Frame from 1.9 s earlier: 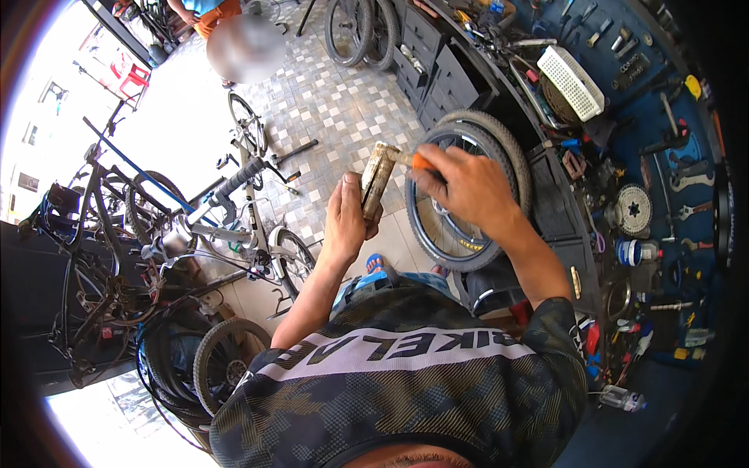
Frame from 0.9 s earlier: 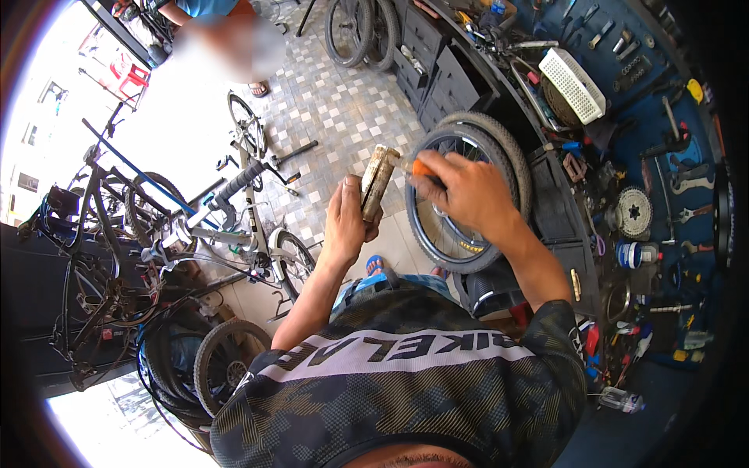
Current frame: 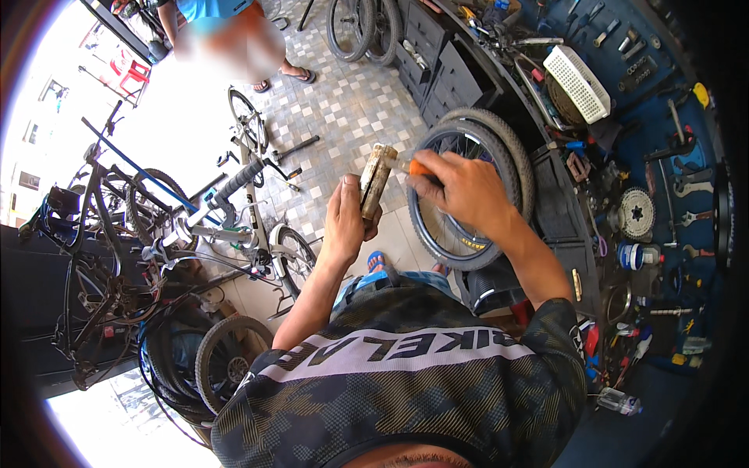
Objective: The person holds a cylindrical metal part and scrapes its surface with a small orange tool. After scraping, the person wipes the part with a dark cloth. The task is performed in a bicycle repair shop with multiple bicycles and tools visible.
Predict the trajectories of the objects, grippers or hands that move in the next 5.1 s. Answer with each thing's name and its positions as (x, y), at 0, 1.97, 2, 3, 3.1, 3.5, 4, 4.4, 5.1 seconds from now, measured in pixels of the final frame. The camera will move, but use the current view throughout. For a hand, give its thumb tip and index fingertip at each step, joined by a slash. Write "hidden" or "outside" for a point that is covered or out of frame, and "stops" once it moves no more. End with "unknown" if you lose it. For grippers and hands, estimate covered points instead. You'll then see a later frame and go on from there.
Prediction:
cylindrical metal sleeve: (376, 181) (360, 184) (359, 185) (380, 178) (380, 179) (380, 183) stops
orange utility knife: (421, 170) (453, 159) (450, 162) (407, 198) (408, 193) (410, 195) (404, 204) (414, 187) (419, 182)
left hand: (347, 174)/(370, 191) (361, 196)/(371, 167) (366, 199)/(371, 168) (360, 169)/(385, 183) (361, 170)/(383, 183) (360, 171)/(383, 183) (359, 175)/(382, 188) (358, 175)/(379, 185) (359, 174)/(386, 186)
right hand: (411, 185)/(422, 166) (438, 165)/(441, 148) (432, 170)/(431, 155) (406, 206)/(408, 182) (408, 204)/(408, 183) stops

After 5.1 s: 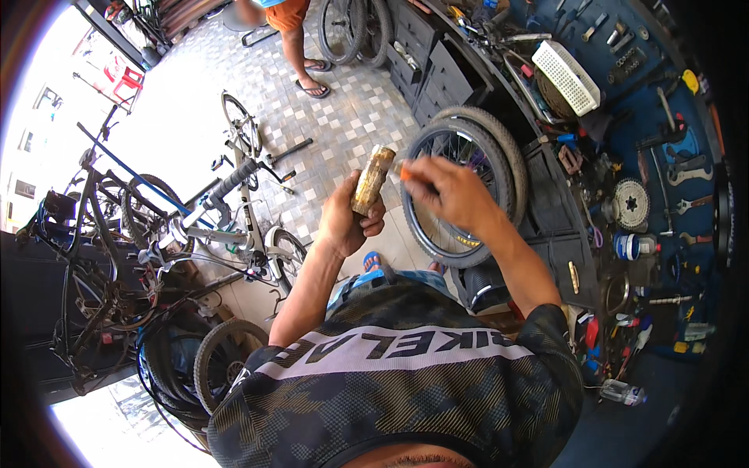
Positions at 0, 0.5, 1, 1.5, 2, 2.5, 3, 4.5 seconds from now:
orange utility knife: (411, 174) (409, 174) (403, 189) (401, 197) (399, 199) (399, 193) (406, 177) (416, 160)
left hand: (352, 169)/(379, 180) (351, 167)/(370, 173) (351, 171)/(369, 177) (351, 173)/(369, 176) (349, 175)/(366, 172) (349, 175)/(367, 174) (348, 174)/(368, 172) (358, 180)/(365, 163)

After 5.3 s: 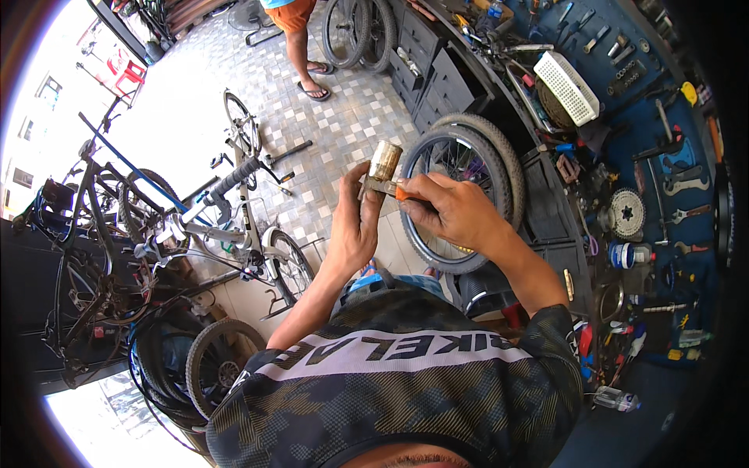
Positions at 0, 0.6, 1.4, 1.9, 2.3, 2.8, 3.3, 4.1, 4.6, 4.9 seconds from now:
cylindrical metal sleeve: (379, 175) (378, 180) (374, 174) (377, 172) (376, 173) (375, 174) (372, 173) (375, 175) (390, 172) (384, 161)
orange utility knife: (406, 194) (415, 178) (407, 187) (415, 175) (406, 188) (412, 173) (415, 164) (406, 181) (457, 159) (443, 163)
left hand: (370, 190)/(365, 166) (356, 185)/(370, 171) (350, 181)/(368, 166) (354, 178)/(370, 164) (356, 180)/(369, 164) (358, 184)/(366, 167) (356, 183)/(362, 165) (362, 184)/(363, 165) (379, 193)/(364, 162) (367, 175)/(356, 150)
right hand: (412, 196)/(411, 178) (412, 196)/(411, 177) (407, 198)/(408, 179) (409, 195)/(411, 177) (409, 194)/(411, 175) (410, 191)/(412, 171) (409, 187)/(410, 169) (408, 190)/(411, 173) (441, 152)/(430, 137) (411, 183)/(414, 157)

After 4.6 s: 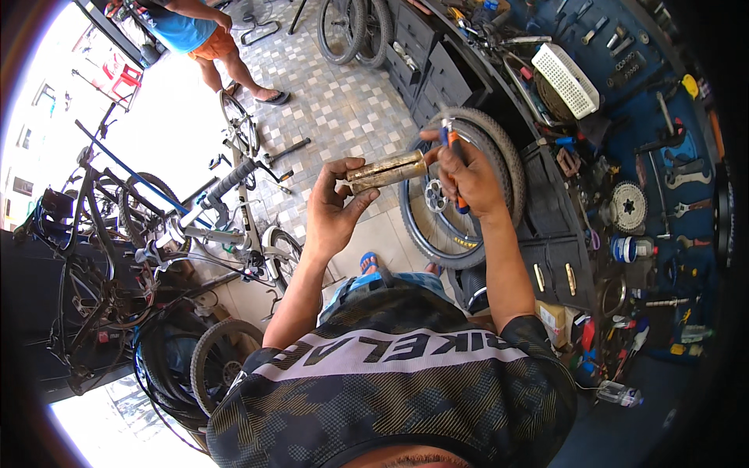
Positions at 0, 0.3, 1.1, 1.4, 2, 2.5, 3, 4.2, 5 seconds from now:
cylindrical metal sleeve: (386, 172) (380, 162) (361, 175) (366, 179) (364, 187) (454, 193) (520, 232) (542, 244) (548, 247)
orange utility knife: (454, 158) (440, 162) (403, 190) (407, 166) (468, 147) (507, 274) (536, 296) (592, 292) (594, 281)
left hand: (375, 194)/(359, 163) (362, 176)/(351, 150) (332, 162)/(367, 168) (339, 169)/(364, 175) (345, 171)/(368, 185) (456, 181)/(451, 192) (524, 248)/(517, 235) (548, 257)/(538, 247) (553, 261)/(544, 249)
right hand: (437, 151)/(427, 136) (408, 183)/(410, 156) (390, 209)/(399, 176) (391, 190)/(406, 165) (455, 151)/(463, 147) (499, 280)/(511, 277) (536, 297)/(539, 297) (592, 289)/(592, 288) (591, 291)/(592, 280)

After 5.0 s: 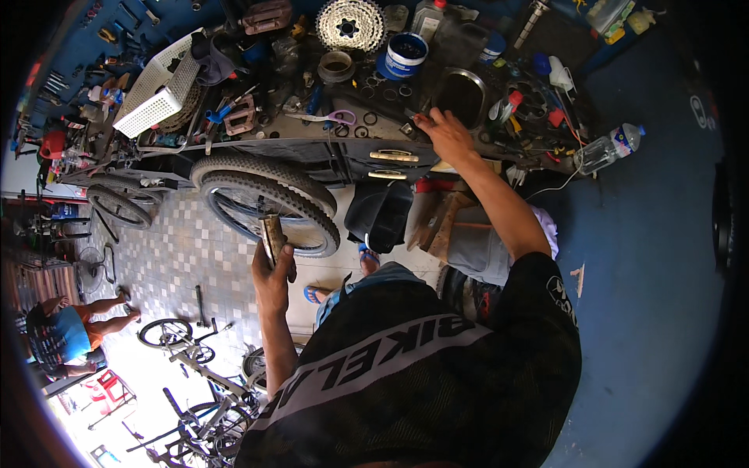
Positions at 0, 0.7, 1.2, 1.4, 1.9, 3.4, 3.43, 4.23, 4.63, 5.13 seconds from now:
cylindrical metal sleeve: (274, 240) (272, 240) (267, 255) (263, 264) (249, 284) (214, 302) (208, 296) (153, 273) (137, 287) (110, 278)
orange utility knife: (421, 121) (417, 116) (433, 133) (436, 134) (398, 172) (294, 134) (292, 129) hidden hidden hidden
dark cloth: hidden hidden hidden hidden hidden (133, 117) (133, 117) (133, 117) (131, 114) (70, 140)
left hand: (289, 245)/(283, 237) (288, 245)/(279, 231) (281, 257)/(278, 255) (279, 267)/(277, 265) (223, 289)/(254, 276) (206, 306)/(215, 297) (201, 301)/(211, 292) (147, 275)/(156, 271) (132, 288)/(141, 285) (105, 280)/(111, 270)
right hand: (431, 133)/(420, 122) (437, 129)/(417, 113) (448, 144)/(428, 126) (452, 144)/(433, 131) (389, 174)/(398, 158) (314, 138)/(312, 120) (312, 134)/(311, 117) (109, 141)/(105, 138) (137, 117)/(137, 110) (51, 135)/(51, 128)

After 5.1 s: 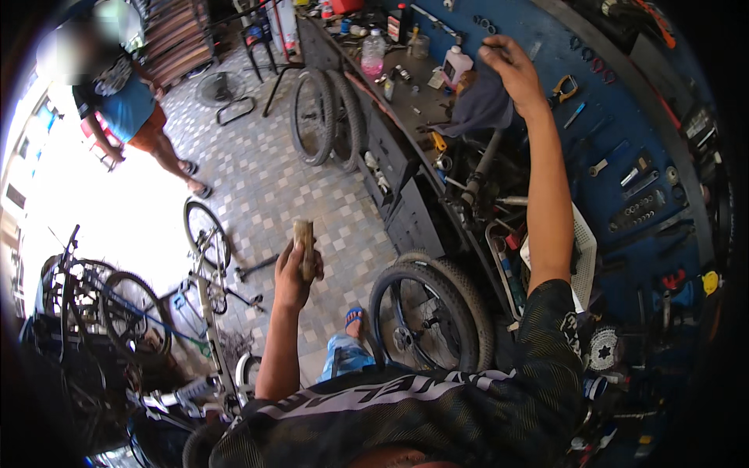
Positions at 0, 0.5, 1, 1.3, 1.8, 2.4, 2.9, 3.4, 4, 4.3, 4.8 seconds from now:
cylindrical metal sleeve: (304, 248) (369, 356) (363, 403) (296, 438) (297, 445) outside (304, 465) outside outside outside outside
dark cloth: (480, 103) (404, 338) (373, 407) (362, 424) (314, 450) (322, 432) outside outside outside (341, 461) (336, 466)
left hand: (297, 243)/(313, 240) (370, 365)/(368, 337) (365, 416)/(347, 385) (294, 445)/(295, 425) (294, 457)/(279, 443) outside outside/(293, 461) outside outside outside outside
right hand: (484, 56)/(485, 48) (382, 305)/(371, 293) (368, 403)/(348, 387) (361, 422)/(337, 413) (288, 455)/(284, 446) (293, 433)/(305, 429) outside outside outside (335, 466)/(320, 449) outside/(306, 460)

